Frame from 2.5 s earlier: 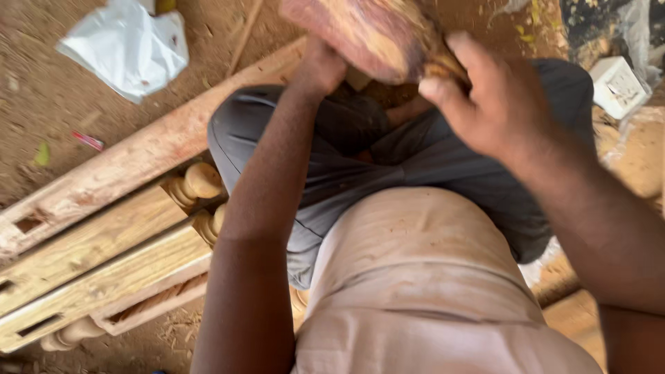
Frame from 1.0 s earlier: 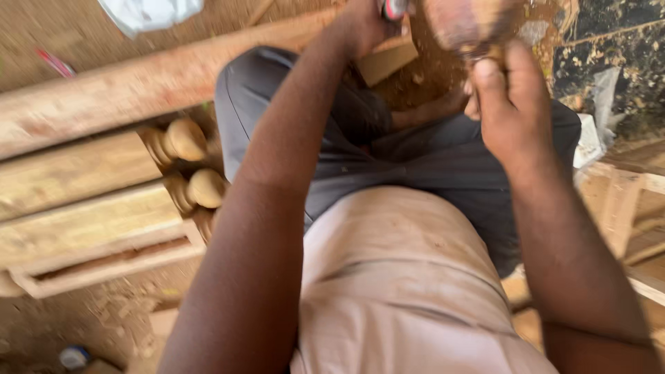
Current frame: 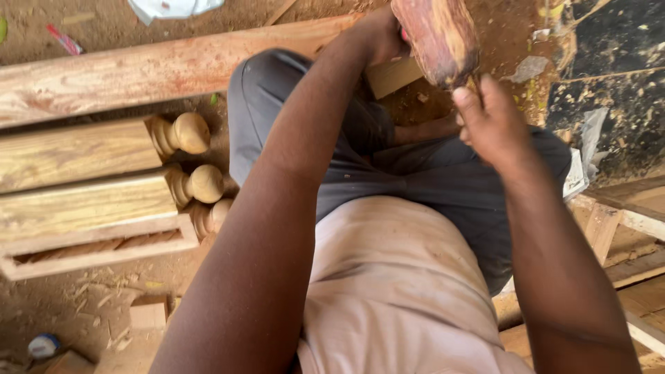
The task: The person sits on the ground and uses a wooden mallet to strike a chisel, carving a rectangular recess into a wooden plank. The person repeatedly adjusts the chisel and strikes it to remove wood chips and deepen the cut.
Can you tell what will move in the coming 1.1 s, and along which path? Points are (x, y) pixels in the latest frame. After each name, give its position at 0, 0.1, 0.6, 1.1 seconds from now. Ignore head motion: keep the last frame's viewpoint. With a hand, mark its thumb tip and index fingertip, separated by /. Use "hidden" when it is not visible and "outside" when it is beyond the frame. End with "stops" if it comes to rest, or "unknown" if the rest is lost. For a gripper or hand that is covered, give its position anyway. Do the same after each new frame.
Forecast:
wooden mallet: (442, 44) (466, 41) (501, 129) (509, 140)
red-handled chisel: (403, 34) (414, 35) (416, 17) (355, 11)
left hand: (416, 56)/(427, 28) (415, 56)/(419, 20) (412, 30)/(421, 10) (360, 16)/outside
right hand: (453, 99)/(455, 104) (473, 86)/(465, 86) (511, 179)/(500, 182) (505, 191)/(505, 189)

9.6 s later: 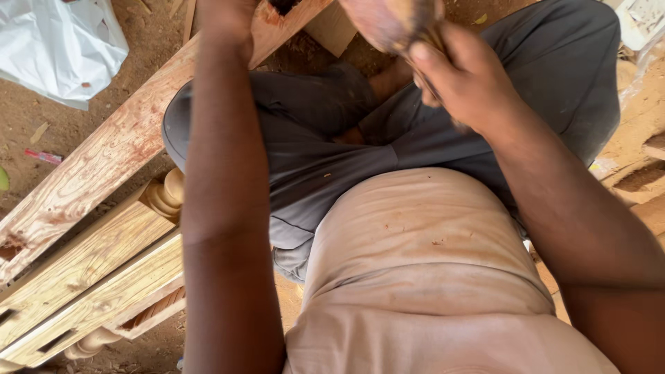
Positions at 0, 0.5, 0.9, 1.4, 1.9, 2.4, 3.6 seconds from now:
wooden mallet: (395, 23) (567, 36) (514, 12) (508, 1) (533, 12) (529, 15) (532, 7)
red-handled chisel: hidden hidden (238, 48) (300, 39) outside (349, 13) (360, 20)
long reddish plank with rectangular recesses: (140, 123) (140, 123) (170, 147) (214, 103) (186, 101) stops
right hand: (412, 44)/(414, 58) (578, 80)/(573, 92) (543, 56)/(545, 63) (548, 50)/(532, 61) (558, 61)/(554, 70) (549, 70)/(540, 82) (549, 54)/(537, 71)

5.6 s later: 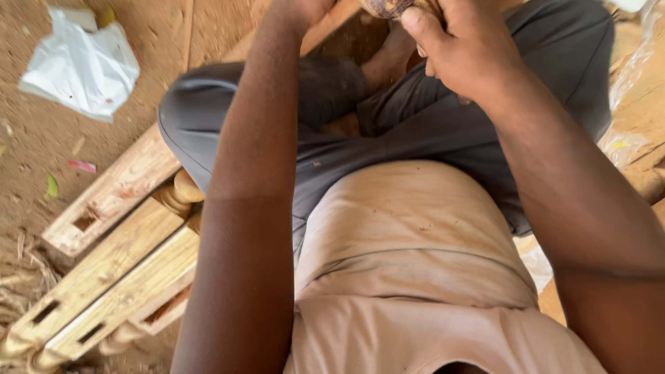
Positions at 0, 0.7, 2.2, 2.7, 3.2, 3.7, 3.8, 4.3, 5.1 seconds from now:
wooden mallet: (400, 8) outside (502, 18) outside outside outside outside outside outside
red-handled chisel: hidden outside outside outside outside (358, 35) (359, 33) (351, 23) (340, 0)
right hand: (409, 21)/(413, 19) (426, 1)/outside (511, 81)/(513, 84) (516, 43)/(514, 54) (529, 49)/(527, 57) (540, 50)/(533, 49) (542, 51)/(536, 52) (544, 42)/(540, 47) (413, 81)/(422, 60)

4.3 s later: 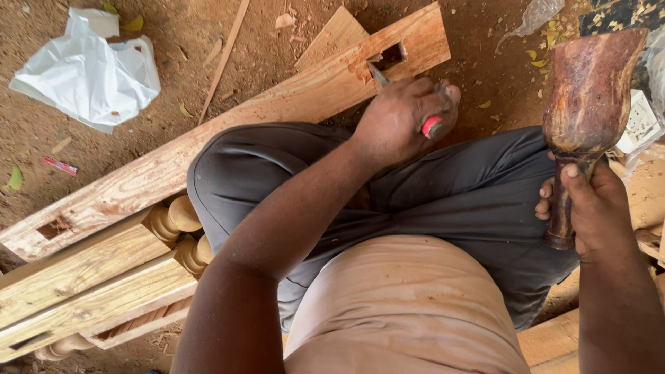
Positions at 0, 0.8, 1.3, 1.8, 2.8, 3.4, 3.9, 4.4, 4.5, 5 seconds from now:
wooden mallet: (588, 109) (508, 109) (439, 56) (466, 66) hidden hidden hidden hidden (524, 92) (556, 83)
red-handled chisel: (407, 102) (404, 81) (385, 42) (407, 62) (399, 56) (425, 56) (359, 74) (328, 97) (322, 78) (363, 93)
long reddish plank with rectangular recesses: (226, 125) (226, 125) (226, 125) (226, 125) (226, 125) (226, 125) (226, 125) (226, 125) (201, 175) (195, 182)
left hand: (444, 120)/(445, 108) (416, 104)/(424, 80) (410, 69)/(408, 46) (427, 86)/(427, 69) (420, 77)/(421, 61) (431, 68)/(429, 57) (388, 83)/(382, 68) (358, 112)/(365, 78) (359, 105)/(359, 76) (367, 100)/(365, 72)
right hand: (569, 164)/(561, 163) (465, 185)/(473, 164) (450, 121)/(452, 120) (461, 112)/(463, 120) (468, 101)/(473, 107) unknown

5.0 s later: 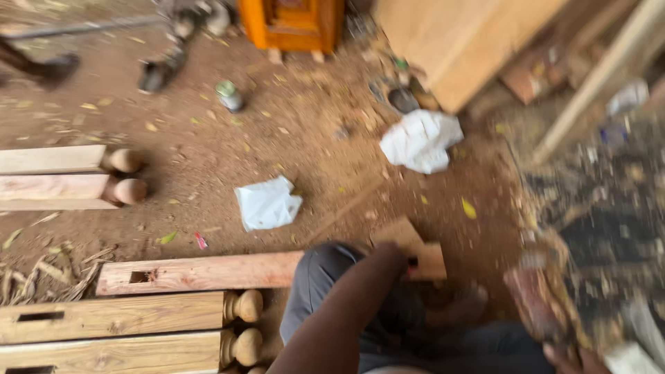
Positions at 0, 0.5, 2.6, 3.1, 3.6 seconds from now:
wooden mallet: (538, 304) (555, 330) (484, 283) (483, 261) (488, 252)
red-handled chisel: (405, 268) (421, 221) hidden (432, 239) (434, 238)
long reddish plank with rectangular recesses: (272, 270) (300, 255) stops
left hand: (408, 272)/(410, 256) (430, 235)/(433, 226) (425, 259)/(424, 259) (437, 255)/(438, 244) (443, 255)/(439, 247)
right hand: (537, 330)/(545, 338) outside (494, 305)/(503, 289) (495, 290)/(488, 288) (500, 286)/(495, 285)

